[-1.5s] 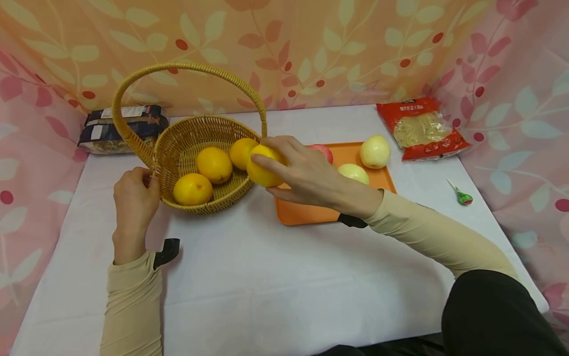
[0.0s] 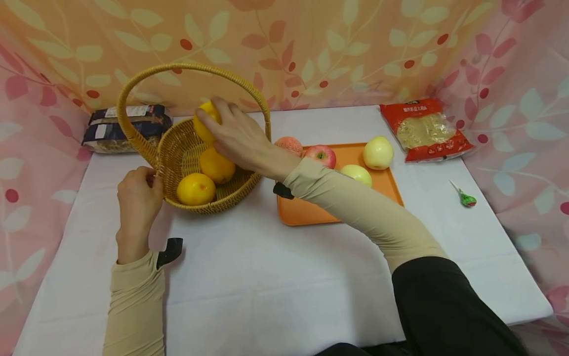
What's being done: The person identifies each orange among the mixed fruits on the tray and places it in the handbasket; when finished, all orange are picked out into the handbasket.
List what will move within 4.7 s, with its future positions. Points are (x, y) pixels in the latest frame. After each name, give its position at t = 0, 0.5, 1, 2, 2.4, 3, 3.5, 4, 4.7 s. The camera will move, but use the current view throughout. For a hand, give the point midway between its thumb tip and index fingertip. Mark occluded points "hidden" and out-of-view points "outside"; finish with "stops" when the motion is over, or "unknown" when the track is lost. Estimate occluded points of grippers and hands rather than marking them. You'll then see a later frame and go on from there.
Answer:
orange: (211, 122) (213, 121) (217, 123) (219, 129) (219, 130) (219, 131) stops
right hand: (203, 124) (205, 117) (208, 118) (212, 129) (211, 129) (209, 131) (210, 135) (213, 141) (212, 140)

